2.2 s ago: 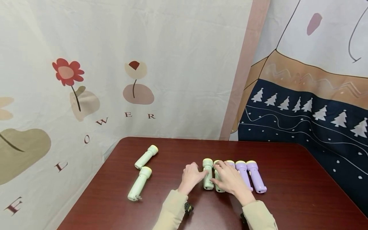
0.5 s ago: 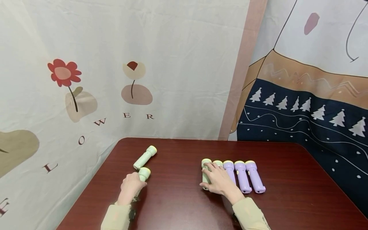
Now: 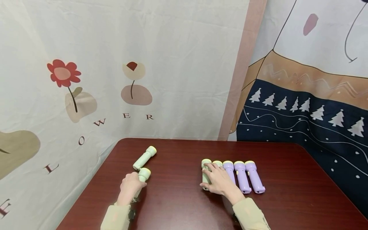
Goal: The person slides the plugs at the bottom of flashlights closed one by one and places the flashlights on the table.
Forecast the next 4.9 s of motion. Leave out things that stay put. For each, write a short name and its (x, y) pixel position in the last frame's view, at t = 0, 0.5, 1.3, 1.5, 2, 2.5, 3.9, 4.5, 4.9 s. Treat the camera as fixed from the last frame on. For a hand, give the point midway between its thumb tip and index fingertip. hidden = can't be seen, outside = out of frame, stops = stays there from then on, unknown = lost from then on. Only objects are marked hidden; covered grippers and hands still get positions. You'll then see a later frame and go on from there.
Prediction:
light green flashlight: (139, 184) (147, 181) (167, 171) (171, 170) (180, 168) (185, 167) stops
left hand: (137, 185) (145, 181) (164, 171) (168, 170) (177, 167) (182, 167) stops
right hand: (196, 178) (196, 178) (196, 178) (196, 178) (191, 177) (187, 181) stops

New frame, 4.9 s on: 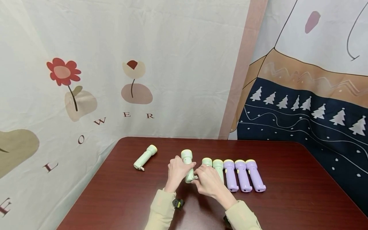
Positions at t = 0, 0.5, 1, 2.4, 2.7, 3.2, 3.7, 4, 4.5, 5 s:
light green flashlight: (188, 166) (188, 166) (189, 167) (190, 169) (193, 171) (194, 173) stops
left hand: (184, 164) (184, 164) (185, 165) (187, 167) (191, 170) (192, 171) (191, 172) (189, 169) (168, 150) (144, 151)
right hand: (189, 180) (189, 181) (188, 181) (203, 176) (210, 177) stops

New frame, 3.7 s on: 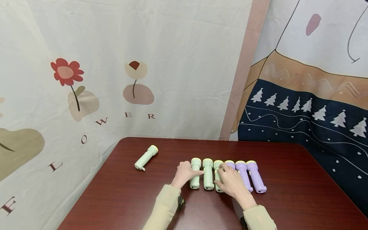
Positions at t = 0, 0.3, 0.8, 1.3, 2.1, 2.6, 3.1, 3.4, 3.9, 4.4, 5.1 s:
light green flashlight: (146, 157) (146, 157) (146, 157) (146, 157) (147, 157) (147, 158) (152, 159) (157, 159) (166, 160) (176, 160) (190, 161)
left hand: (192, 173) (190, 170) (169, 150) (145, 151) (141, 159) (142, 160) (147, 160) (152, 160) (162, 161) (173, 162) (187, 162)
right hand: (212, 177) (212, 178) (212, 178) (212, 178) (211, 178) (211, 178) (212, 178) (212, 178) (211, 177) (210, 177) (201, 174)

